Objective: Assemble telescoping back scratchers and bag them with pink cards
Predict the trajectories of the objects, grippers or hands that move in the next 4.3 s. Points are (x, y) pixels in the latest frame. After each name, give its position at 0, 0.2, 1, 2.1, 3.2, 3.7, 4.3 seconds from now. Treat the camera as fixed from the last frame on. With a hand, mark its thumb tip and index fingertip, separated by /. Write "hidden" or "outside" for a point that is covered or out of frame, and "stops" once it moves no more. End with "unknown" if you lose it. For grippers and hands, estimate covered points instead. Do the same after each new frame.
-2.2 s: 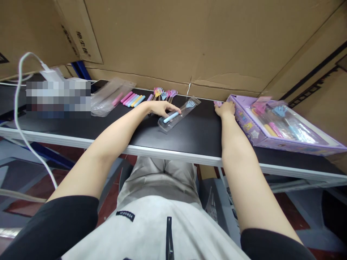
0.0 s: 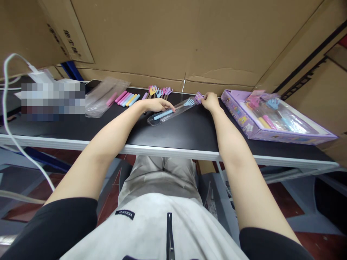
blue back scratcher in clear bag: (173, 111) (174, 111) (170, 110) (167, 111) (157, 113) stops
pink card: (199, 97) (198, 97) (200, 95) (194, 96) (194, 91) (191, 93) (190, 95)
left hand: (164, 113)/(174, 113) (164, 113)/(174, 113) (159, 110)/(170, 112) (161, 108)/(167, 112) (189, 104)/(185, 97) stops
right hand: (202, 100)/(201, 101) (202, 100)/(201, 100) (199, 98)/(203, 95) (194, 100)/(195, 97) (194, 95)/(195, 92) stops

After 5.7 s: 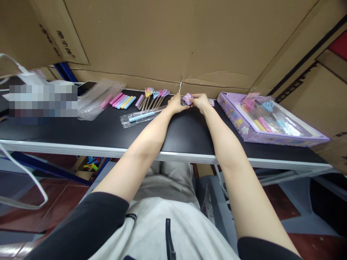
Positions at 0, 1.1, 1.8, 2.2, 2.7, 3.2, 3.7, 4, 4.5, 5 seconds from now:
blue back scratcher in clear bag: (153, 113) (153, 113) (153, 113) (153, 113) (164, 109) (170, 103) (166, 83) (205, 75) (264, 113) (267, 115)
pink card: (188, 98) (185, 99) (181, 97) (183, 99) (189, 99) (184, 80) (149, 59) (190, 54) (254, 90) (253, 92)
left hand: (187, 108)/(181, 99) (186, 107)/(182, 98) (182, 102)/(182, 97) (186, 106)/(182, 94) (182, 104)/(179, 102) (173, 102)/(171, 100) (170, 81)/(165, 83) (183, 94)/(184, 94) (180, 112)/(182, 114) (180, 112)/(182, 115)
right hand: (188, 101)/(185, 97) (186, 97)/(188, 99) (180, 97)/(180, 98) (186, 99)/(184, 100) (193, 101)/(192, 99) (185, 86)/(189, 83) (172, 94)/(173, 90) (215, 87)/(218, 76) (266, 120)/(264, 115) (238, 97)/(237, 95)

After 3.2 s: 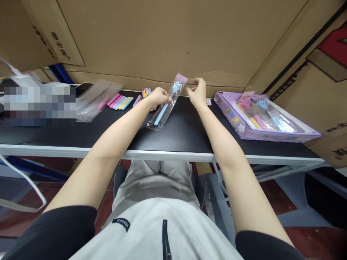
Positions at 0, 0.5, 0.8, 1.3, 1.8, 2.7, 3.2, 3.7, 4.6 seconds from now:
blue back scratcher in clear bag: (168, 103) (162, 83) (201, 75) (260, 111) stops
pink card: (181, 79) (145, 60) (186, 54) (250, 89) (249, 91) (246, 94) stops
pink card: (209, 102) (209, 102) (209, 102) (209, 102) (209, 102) (208, 99) (210, 97) (212, 95) (203, 101)
left hand: (171, 102)/(169, 100) (168, 81)/(163, 84) (181, 94)/(181, 94) (178, 111)/(180, 113) stops
right hand: (183, 86)/(186, 83) (170, 94)/(171, 90) (212, 87)/(214, 75) (262, 118)/(260, 113) (235, 96)/(234, 94) (210, 102)/(212, 101) unknown

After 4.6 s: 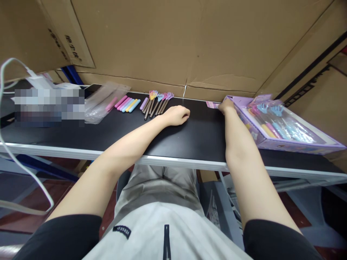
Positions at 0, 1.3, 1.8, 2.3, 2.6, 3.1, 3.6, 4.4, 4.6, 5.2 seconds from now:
yellow claw on telescoping metal rod: (150, 103) (150, 103) (150, 103) (152, 103) (176, 99) (180, 106) (183, 103) (185, 100) stops
yellow handle grip: (131, 105) (131, 105) (131, 105) (131, 105) (131, 105) (132, 105) (132, 105) (149, 101) (152, 100) (152, 96)
left hand: (185, 117)/(187, 119) (118, 96)/(104, 97) (140, 100)/(137, 102) (153, 105)/(151, 104) (169, 105)/(169, 106) (159, 99)/(159, 99) (142, 103)/(130, 99) (153, 102)/(147, 101) (156, 103)/(149, 101) (159, 96)/(151, 96)
right hand: (221, 107)/(222, 105) (201, 111)/(199, 112) (200, 112)/(198, 113) (199, 106)/(196, 104) (181, 106)/(174, 92) (176, 106)/(174, 108) (181, 104)/(179, 106) (182, 101)/(181, 101) (183, 100)/(181, 102) (184, 98)/(181, 101)

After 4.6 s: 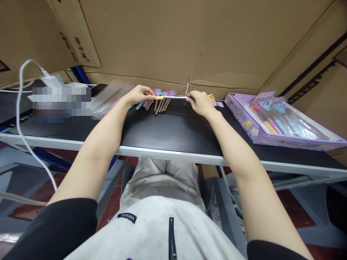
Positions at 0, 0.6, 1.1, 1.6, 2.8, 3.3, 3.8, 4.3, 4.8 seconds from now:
yellow claw on telescoping metal rod: (188, 97) (189, 95) (189, 95) (188, 97) (189, 93) (184, 104) stops
yellow handle grip: (156, 97) (156, 93) (159, 93) (170, 97) (180, 104) (181, 115) stops
left hand: (160, 100)/(153, 99) (162, 94)/(155, 94) (164, 94)/(156, 93) (175, 97)/(166, 98) (177, 109)/(182, 104) (180, 112)/(181, 112) (177, 114)/(180, 114) (174, 115)/(177, 116) (172, 115)/(176, 116)
right hand: (186, 98)/(184, 99) (187, 96)/(184, 98) (186, 96)/(183, 98) (183, 98)/(179, 100) (185, 98)/(179, 99) (185, 108)/(179, 109) (187, 107)/(179, 104) (190, 108)/(187, 108) (190, 108)/(186, 105)

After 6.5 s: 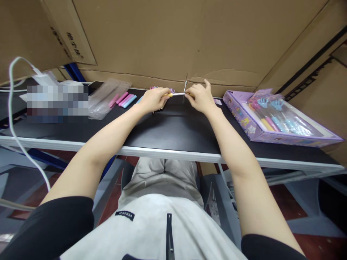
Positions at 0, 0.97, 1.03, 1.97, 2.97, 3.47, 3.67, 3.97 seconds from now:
yellow claw on telescoping metal rod: (190, 93) (192, 79) (192, 82) (185, 87) (185, 87) (192, 82) (193, 82) (190, 85)
yellow handle grip: (166, 95) (140, 82) (136, 83) (164, 95) (162, 95) (139, 87) (139, 86) (150, 91)
right hand: (186, 94)/(183, 94) (224, 70)/(225, 82) (232, 75)/(233, 83) (184, 72)/(192, 87) (182, 76)/(189, 88) (233, 60)/(230, 81) (237, 63)/(232, 82) (210, 71)/(212, 84)

